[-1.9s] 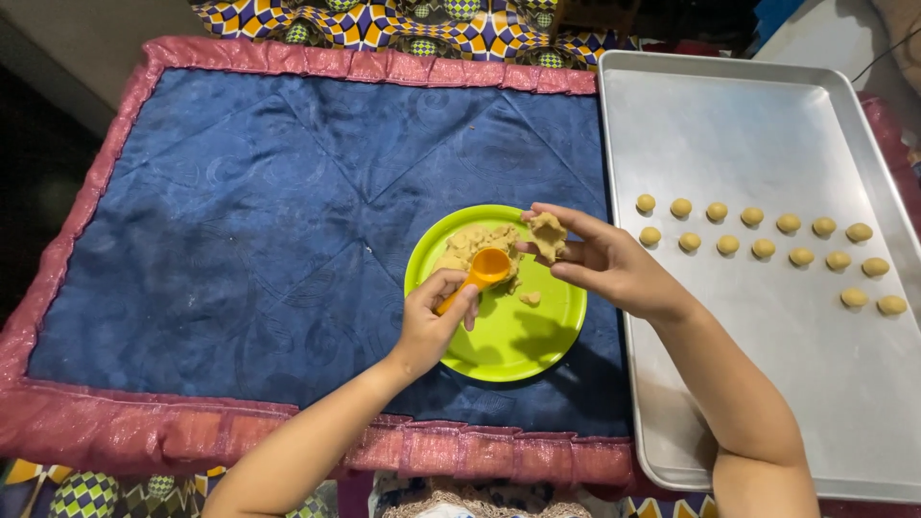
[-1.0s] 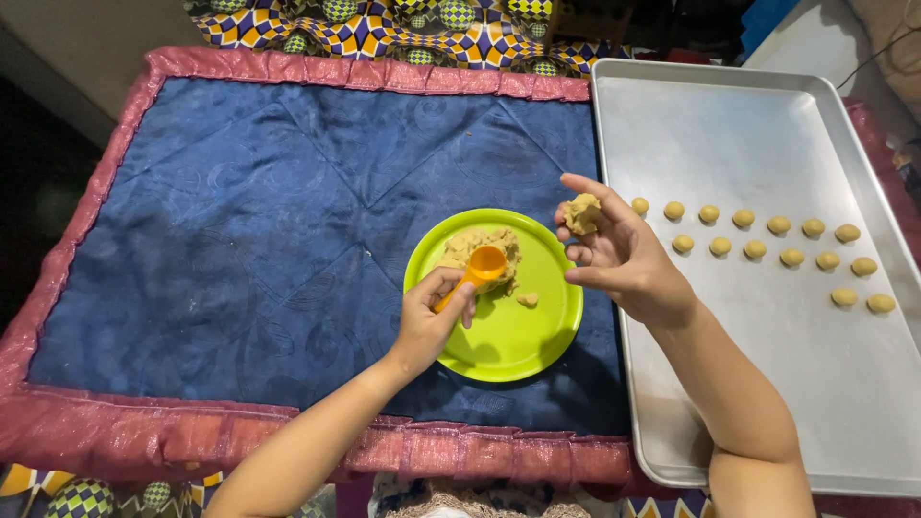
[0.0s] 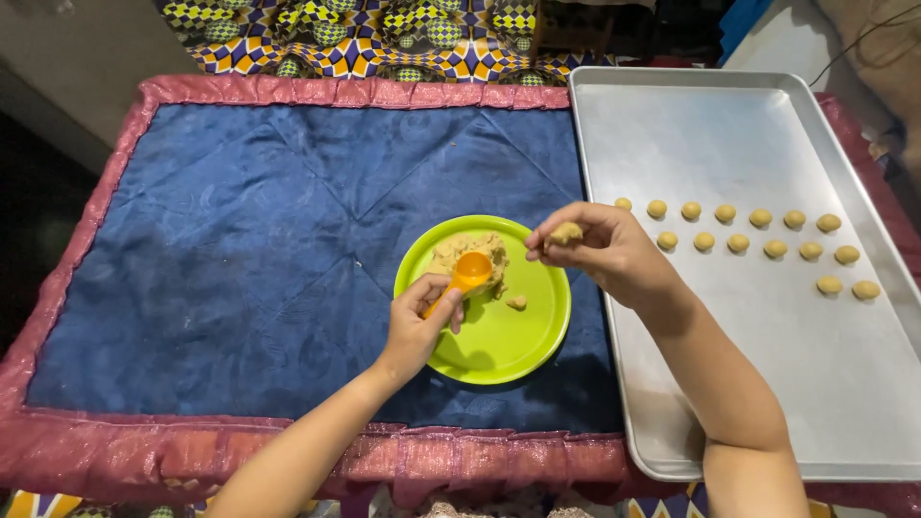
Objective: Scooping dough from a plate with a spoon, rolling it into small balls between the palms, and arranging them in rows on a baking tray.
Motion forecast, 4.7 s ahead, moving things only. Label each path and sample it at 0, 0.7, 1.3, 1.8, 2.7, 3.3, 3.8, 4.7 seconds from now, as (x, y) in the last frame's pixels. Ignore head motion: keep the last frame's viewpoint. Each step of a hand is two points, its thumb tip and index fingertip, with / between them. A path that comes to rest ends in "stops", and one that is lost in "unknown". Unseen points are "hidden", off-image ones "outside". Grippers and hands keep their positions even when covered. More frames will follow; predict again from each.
orange measuring spoon: (463, 279) (460, 275) (457, 275) (460, 276) (467, 283) (462, 290) (465, 296) (477, 302)
dough portion (ball): (564, 235) (532, 251) (533, 255) (534, 252) (504, 261) (482, 274) (485, 280) (504, 288)
left hand: (456, 290)/(465, 288) (453, 288)/(462, 285) (451, 289)/(461, 285) (454, 289)/(462, 287) (462, 294)/(469, 289) (468, 297)/(473, 294) (471, 302)/(474, 299) (478, 310)/(483, 307)
right hand: (550, 254)/(542, 228) (528, 272)/(512, 224) (533, 274)/(513, 242) (535, 253)/(514, 241) (521, 267)/(488, 221) (484, 277)/(481, 260) (487, 284)/(483, 260) (499, 297)/(483, 281)

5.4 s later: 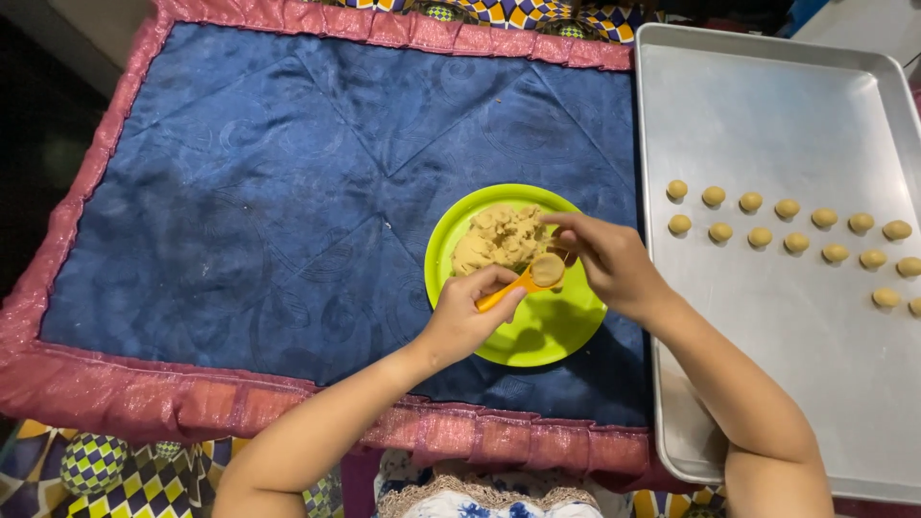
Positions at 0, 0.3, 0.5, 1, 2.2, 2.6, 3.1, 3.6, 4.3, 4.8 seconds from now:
orange measuring spoon: (524, 282) (514, 276) (512, 284) (518, 287) (549, 335) (549, 335) hidden hidden hidden hidden
dough portion (ball): (547, 269) (538, 261) (537, 266) (536, 268) (599, 227) hidden hidden hidden hidden hidden
left hand: (518, 291)/(523, 288) (513, 285)/(518, 282) (517, 288)/(522, 285) (517, 291)/(521, 286) (529, 206)/(555, 147) (607, 180)/(635, 132) (561, 186)/(632, 175) (588, 221)/(638, 179) (599, 254)/(661, 212) (612, 219)/(663, 194)
right hand: (564, 238)/(542, 230) (557, 260)/(535, 233) (533, 279)/(522, 248) (539, 264)/(527, 248) (594, 248)/(600, 187) (581, 229)/(589, 214) (569, 330)/(559, 192) (554, 375)/(517, 256) (570, 387)/(511, 269) (585, 330)/(571, 199)

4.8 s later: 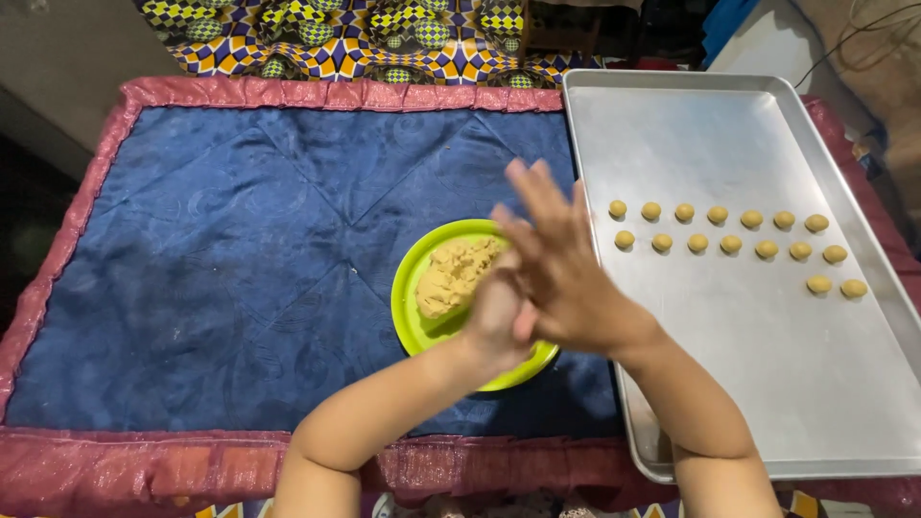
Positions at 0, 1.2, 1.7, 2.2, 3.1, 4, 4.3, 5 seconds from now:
left hand: (536, 241)/(578, 215) (487, 257)/(549, 244) (534, 300)/(574, 243) (553, 239)/(598, 214) (565, 293)/(606, 238) (476, 278)/(555, 208) (522, 230)/(581, 214) (555, 252)/(590, 226)
right hand: (514, 339)/(486, 226) (504, 354)/(473, 263) (508, 351)/(487, 235) (502, 395)/(451, 293) (505, 357)/(482, 247) (497, 358)/(466, 260) (508, 355)/(476, 248) (499, 288)/(505, 215)

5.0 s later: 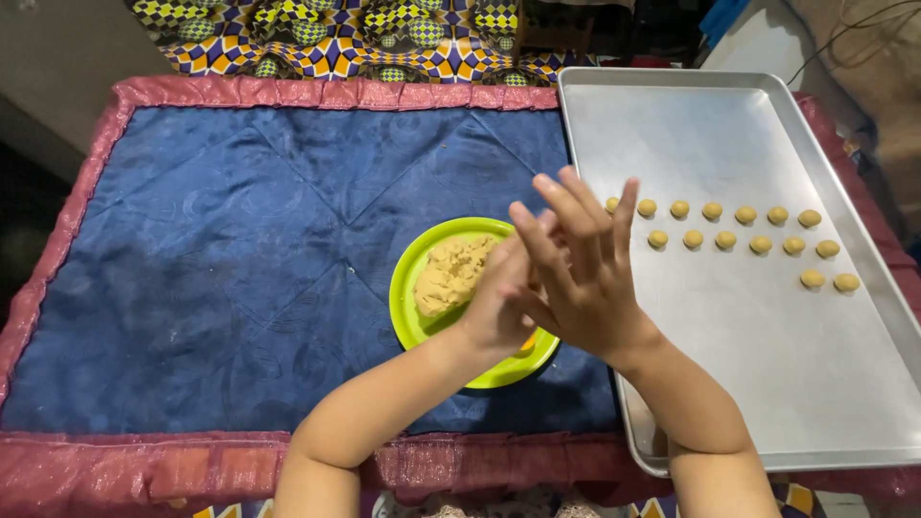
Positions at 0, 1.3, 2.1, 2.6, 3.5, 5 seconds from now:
dough portion (ball): hidden (575, 255) (562, 254) (551, 254) (550, 247) (570, 262)
left hand: (560, 247)/(595, 222) (569, 262)/(585, 210) (566, 268)/(583, 218) (562, 267)/(584, 211) (562, 271)/(582, 207) (561, 265)/(586, 215)
right hand: (505, 284)/(511, 210) (550, 263)/(564, 242) (542, 260)/(564, 238) (534, 255)/(550, 241) (543, 244)/(547, 234) (544, 252)/(563, 240)

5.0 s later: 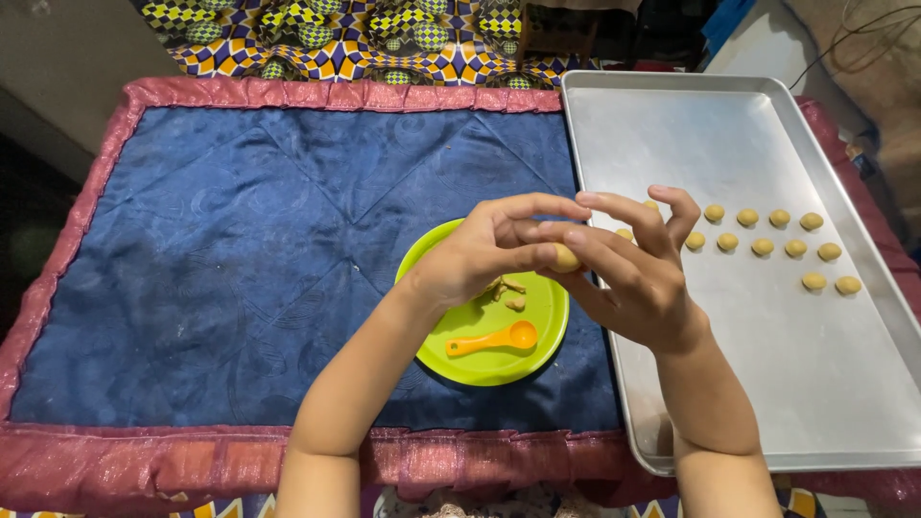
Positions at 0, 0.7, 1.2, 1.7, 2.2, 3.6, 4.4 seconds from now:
dough portion (ball): (564, 258) (555, 249) (566, 257) (566, 256) (564, 253) (573, 262) (803, 257)
left hand: (555, 260)/(580, 212) (554, 265)/(576, 215) (559, 263)/(582, 213) (560, 258)/(586, 211) (544, 246)/(588, 210) (562, 282)/(589, 213) (597, 292)/(623, 250)
right hand: (539, 249)/(557, 235) (551, 244)/(552, 247) (551, 244)/(570, 252) (548, 243)/(571, 252) (550, 239)/(573, 241) (569, 290)/(558, 252) (802, 257)/(807, 247)

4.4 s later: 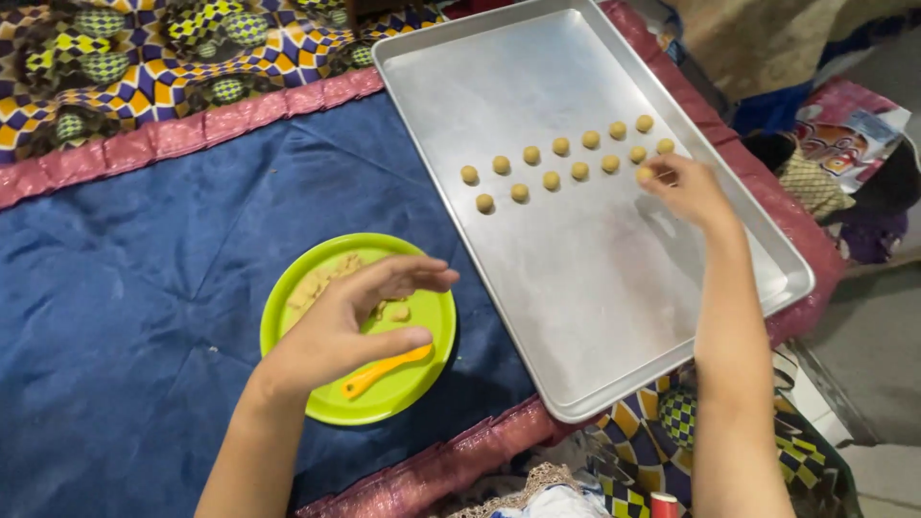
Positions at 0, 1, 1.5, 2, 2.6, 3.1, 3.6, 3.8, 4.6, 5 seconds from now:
orange measuring spoon: (389, 367) (389, 367) (389, 367) (395, 354) (383, 390) (227, 292) (237, 289) (239, 291) (244, 289) (256, 290)
dough portion (ball): (646, 176) (627, 193) stops
small dough scrap: (400, 312) (400, 312) (400, 312) (400, 312) (388, 316) (375, 321) (363, 335) (363, 335) (373, 326) (369, 316)
left hand: (420, 342)/(440, 274) (416, 317)/(432, 268) (383, 352)/(410, 296) (364, 392)/(361, 375) (334, 422)/(333, 417) (184, 334)/(199, 323) (190, 329)/(201, 323) (192, 329)/(202, 323) (201, 326)/(209, 323) (212, 329)/(221, 324)
right hand: (643, 181)/(645, 169) (681, 170)/(667, 152) (664, 177)/(652, 162) (467, 269)/(451, 254) (365, 321)/(380, 298) (381, 328)/(374, 319) (289, 315)/(266, 299) (292, 306)/(279, 302) (384, 334)/(364, 303) (383, 309)/(368, 304)

